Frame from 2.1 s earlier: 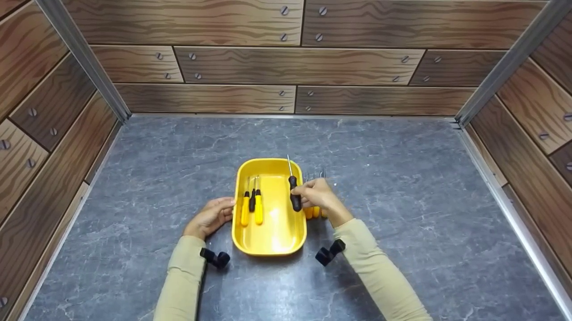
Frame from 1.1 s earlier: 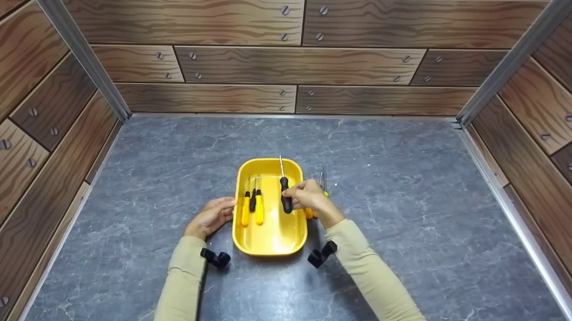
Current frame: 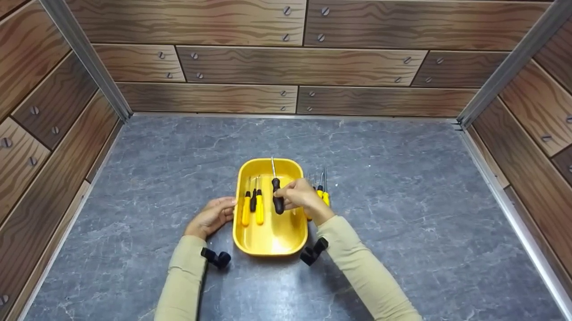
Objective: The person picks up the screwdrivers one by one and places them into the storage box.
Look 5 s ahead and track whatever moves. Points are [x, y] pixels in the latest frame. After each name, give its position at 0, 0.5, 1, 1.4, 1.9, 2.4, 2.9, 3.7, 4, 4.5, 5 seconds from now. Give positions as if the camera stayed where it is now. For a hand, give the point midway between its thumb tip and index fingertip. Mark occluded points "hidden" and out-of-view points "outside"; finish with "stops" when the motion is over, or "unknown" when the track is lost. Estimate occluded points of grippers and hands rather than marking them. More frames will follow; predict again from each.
large black-handled screwdriver: [277, 191] [274, 192] [271, 195] [269, 197] [268, 198] [268, 201] stops
right hand: [285, 199] [283, 200] [280, 204] [275, 204] [276, 206] [276, 208] [278, 207] [278, 204] stops

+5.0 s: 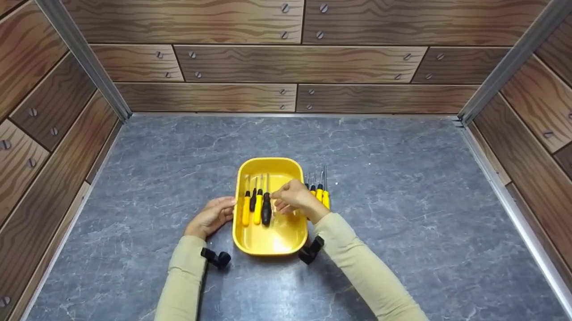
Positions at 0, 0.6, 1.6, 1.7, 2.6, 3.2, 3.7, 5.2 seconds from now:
right hand: [281, 202] [286, 202] [299, 198] [300, 197] [311, 194] [318, 200] [323, 201] [337, 203]

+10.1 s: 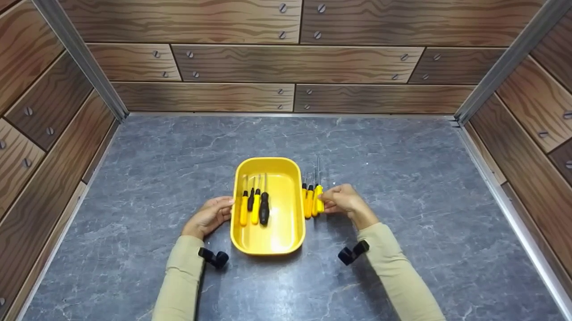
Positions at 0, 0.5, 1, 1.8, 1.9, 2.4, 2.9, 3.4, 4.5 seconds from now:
long all-yellow-handled screwdriver: [319, 190] [316, 189] [312, 190] [305, 191] [304, 191] [297, 192] [292, 192] [287, 194] [274, 200]
right hand: [327, 202] [324, 202] [320, 203] [313, 204] [311, 204] [305, 205] [302, 206] [296, 209] [283, 216]

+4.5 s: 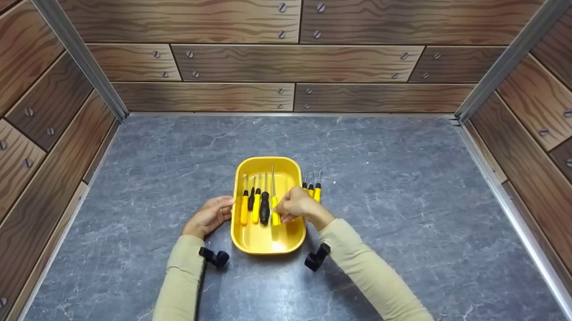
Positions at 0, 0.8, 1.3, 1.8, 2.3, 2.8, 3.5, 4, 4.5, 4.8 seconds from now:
right hand: [284, 215] [282, 216] [285, 214] [286, 215] [286, 212] [284, 210] [287, 210] [285, 207] [292, 203] [295, 201]

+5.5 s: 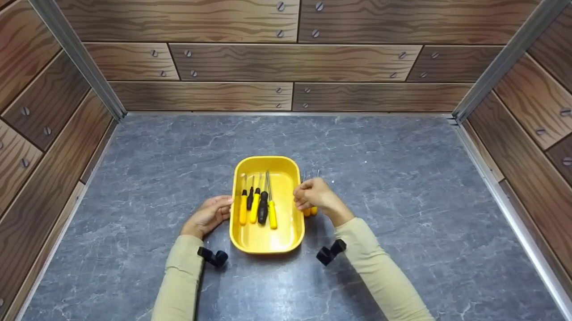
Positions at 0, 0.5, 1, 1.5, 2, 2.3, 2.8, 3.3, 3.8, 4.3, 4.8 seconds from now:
right hand: [302, 198] [308, 197] [316, 197] [320, 199] [324, 200] stops

